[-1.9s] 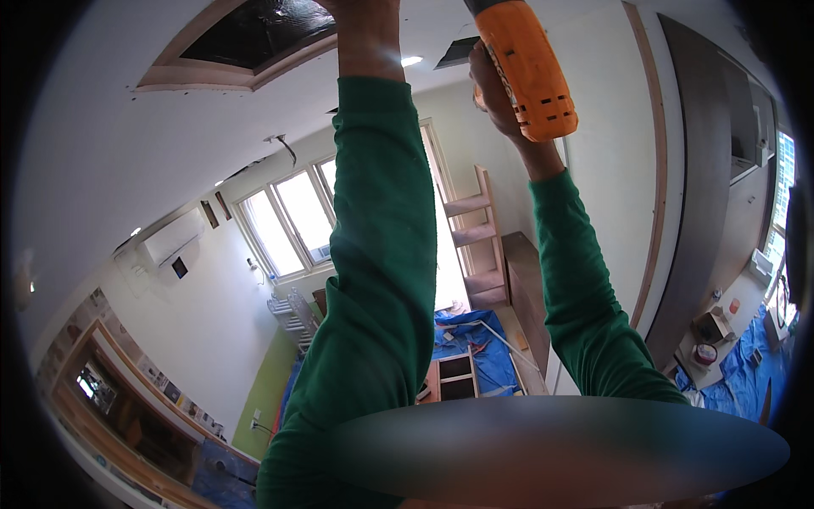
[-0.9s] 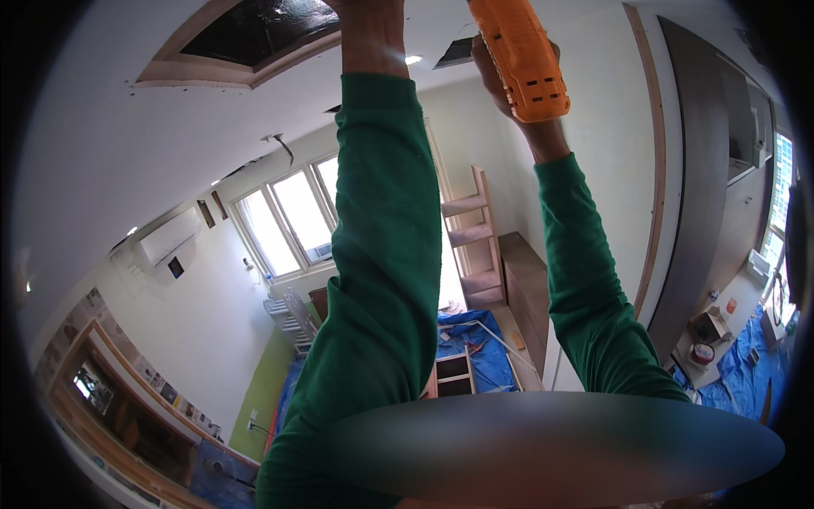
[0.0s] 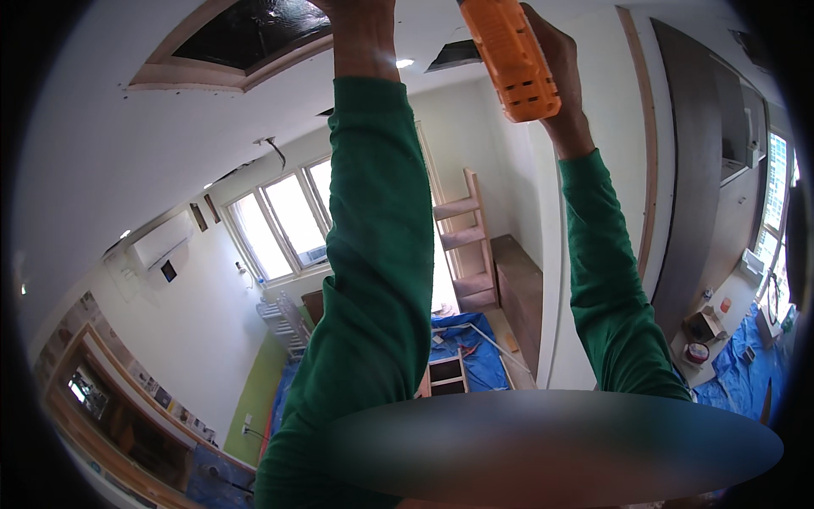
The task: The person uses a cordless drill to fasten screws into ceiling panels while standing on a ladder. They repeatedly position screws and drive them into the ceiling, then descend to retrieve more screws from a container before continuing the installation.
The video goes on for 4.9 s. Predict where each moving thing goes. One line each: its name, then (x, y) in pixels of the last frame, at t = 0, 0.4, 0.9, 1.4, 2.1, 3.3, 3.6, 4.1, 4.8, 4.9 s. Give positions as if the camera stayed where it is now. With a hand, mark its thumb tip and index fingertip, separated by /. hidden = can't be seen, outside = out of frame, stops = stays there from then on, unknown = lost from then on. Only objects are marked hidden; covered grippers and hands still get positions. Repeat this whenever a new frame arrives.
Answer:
orange cordless drill: (510, 51) (531, 117) (550, 338) (510, 400) (505, 417) (517, 431) (518, 434) (534, 437) stops
left hand: outside outside (445, 368)/(450, 363) outside (511, 504)/(514, 500) outside outside stops
right hand: (505, 19)/(502, 29) (515, 120)/(531, 101) (534, 347)/(535, 338) (505, 415)/(505, 410) (503, 437)/(500, 431) (512, 450)/(512, 444) (510, 453)/(510, 447) (524, 456)/(525, 450) stops

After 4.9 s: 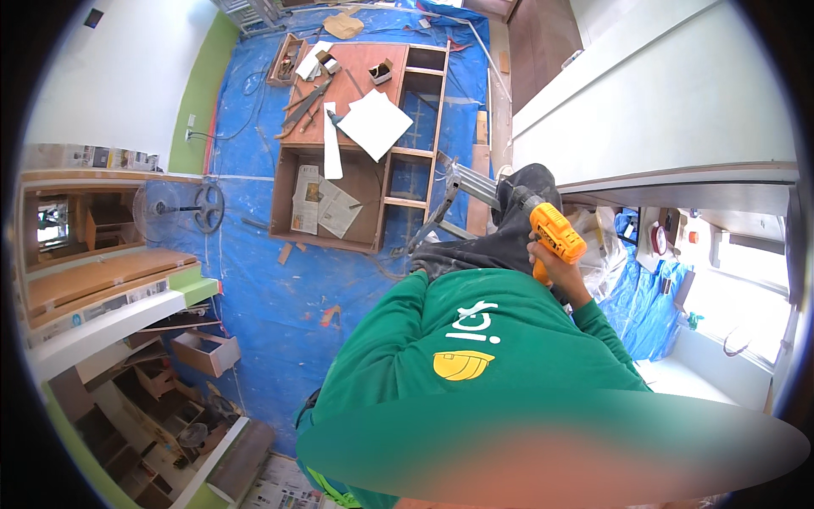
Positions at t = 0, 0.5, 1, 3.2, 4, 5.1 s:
orange cordless drill: (551, 229) (549, 225) (555, 222) (614, 101) (702, 119) hidden
left hand: (442, 265)/(439, 265) (437, 265)/(434, 266) (440, 264)/(436, 266) outside unknown
right hand: (531, 246)/(532, 237) (531, 243)/(532, 233) (536, 241)/(537, 231) (565, 119)/(572, 85) (657, 90)/(686, 78) unknown

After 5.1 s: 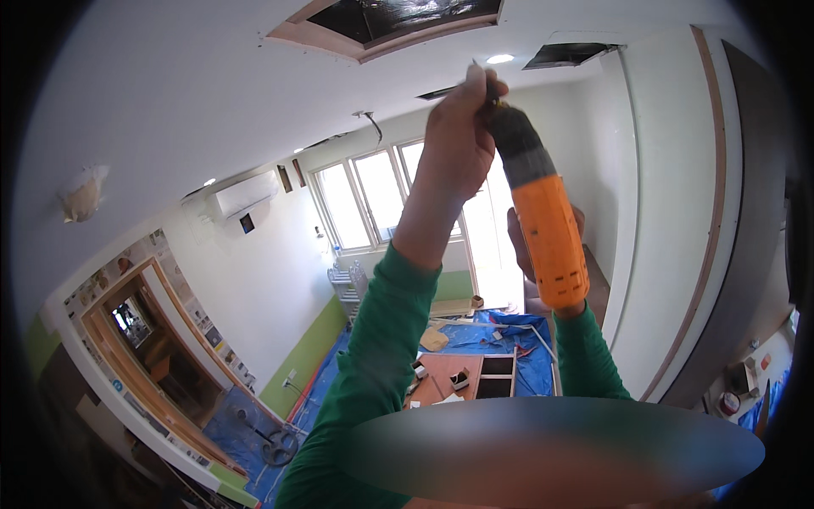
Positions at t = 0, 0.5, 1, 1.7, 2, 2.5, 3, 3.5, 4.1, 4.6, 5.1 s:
orange cordless drill: (542, 214) (540, 82) (434, 111) (383, 103) (380, 104) (402, 81) (399, 82) (351, 121) (303, 140) (308, 134) (317, 133)
left hand: (466, 68)/(491, 78) outside (363, 7)/(382, 6) (319, 10)/(330, 10) (319, 8)/(329, 5) (316, 18)/(354, 1) (309, 4)/outside (303, 5)/(314, 17) (285, 12)/(293, 20) (293, 7)/(296, 16) (297, 4)/(303, 13)
right hand: (511, 217)/(532, 195) (487, 98)/(500, 86) (409, 137)/(415, 108) (357, 130)/(365, 102) (356, 130)/(364, 101) (371, 115)/(381, 102) (367, 110)/(374, 96) (327, 133)/(337, 111) (283, 146)/(302, 125) (281, 143)/(299, 119) (288, 138)/(299, 119)

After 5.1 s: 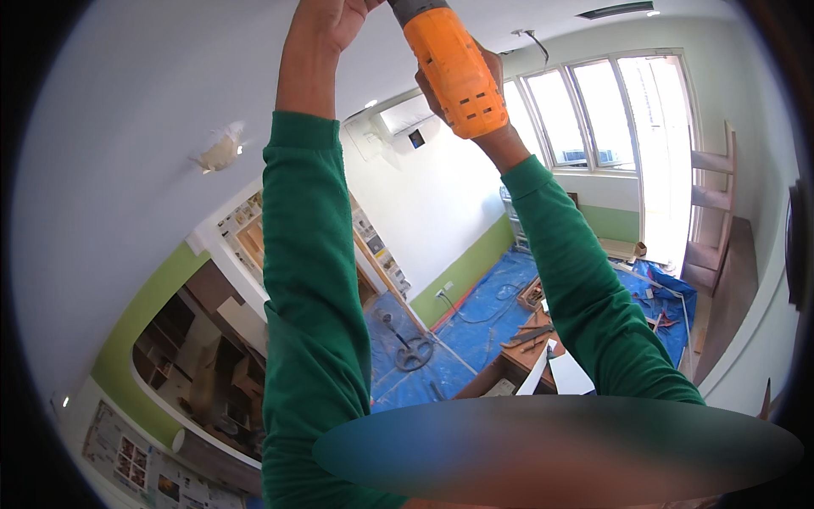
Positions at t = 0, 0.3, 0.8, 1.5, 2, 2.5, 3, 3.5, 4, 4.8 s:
orange cordless drill: (452, 64) (455, 64) (487, 43) (523, 24) (526, 19) (516, 18) (507, 13) (504, 11) (507, 10) (583, 183)
left hand: outside outside (340, 4)/outside (353, 4)/outside (351, 7)/outside (353, 8)/outside outside outside outside outside
right hand: (419, 72)/(427, 51) (422, 72)/(428, 50) (462, 58)/(470, 31) (495, 38)/(503, 7) (501, 37)/(506, 6) (494, 39)/(494, 1) (487, 29)/outside (490, 18)/outside (496, 13)/outside (584, 180)/(600, 153)

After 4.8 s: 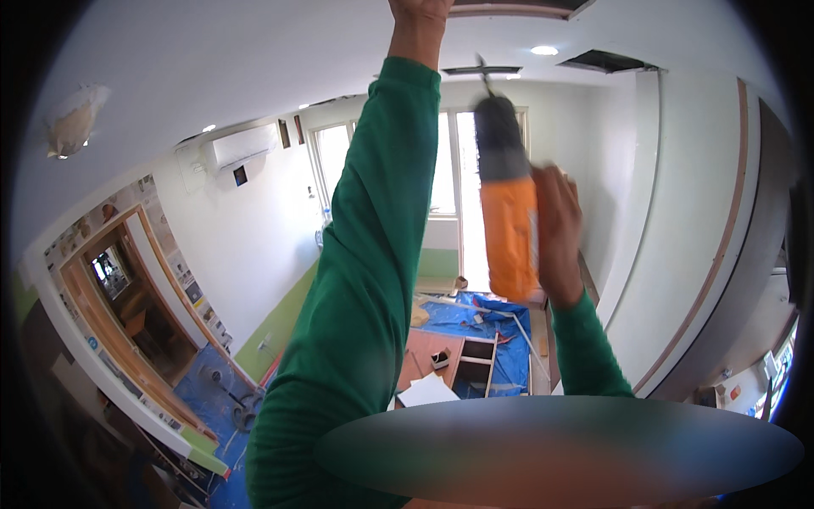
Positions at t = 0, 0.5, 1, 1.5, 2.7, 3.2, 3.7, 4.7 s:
orange cordless drill: (507, 204) (569, 391) (588, 405) (593, 416) (563, 452) hidden hidden outside
right hand: (509, 201)/(526, 179) (554, 400)/(561, 391) (572, 415)/(577, 410) (572, 425)/(578, 416) (565, 445)/(570, 440) unknown

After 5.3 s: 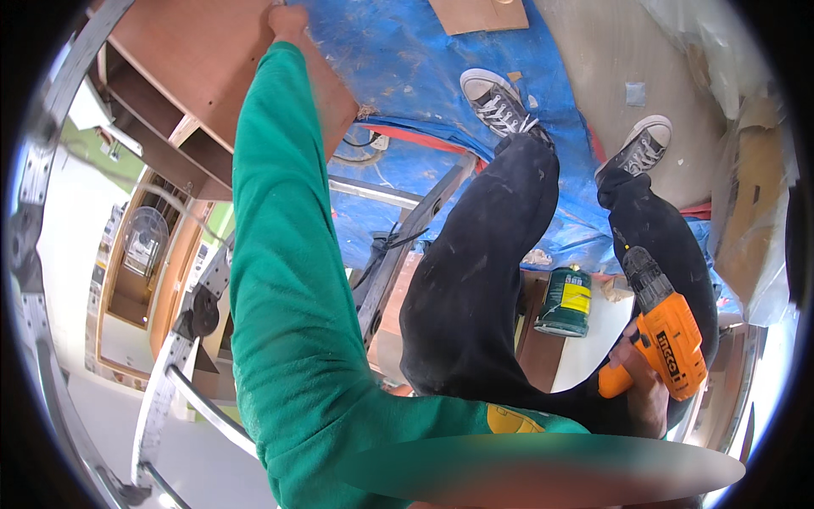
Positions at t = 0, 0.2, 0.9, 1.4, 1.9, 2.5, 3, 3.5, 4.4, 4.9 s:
orange cordless drill: (661, 331) (661, 330) (660, 338) (649, 501) hidden hidden hidden hidden hidden hidden
small dark screw: hidden hidden hidden (617, 258) (464, 405) hidden hidden hidden hidden hidden
left hand: (289, 5)/(283, 7) (301, 3)/(301, 3) (370, 0)/outside (621, 261)/(631, 246) (478, 421)/(481, 404) (306, 331)/(306, 322) (272, 348)/(270, 342) (214, 399)/(218, 395) unknown
right hand: (628, 353)/(637, 327) (622, 352)/(632, 325) (622, 357)/(630, 335) (603, 500)/(622, 488) unknown

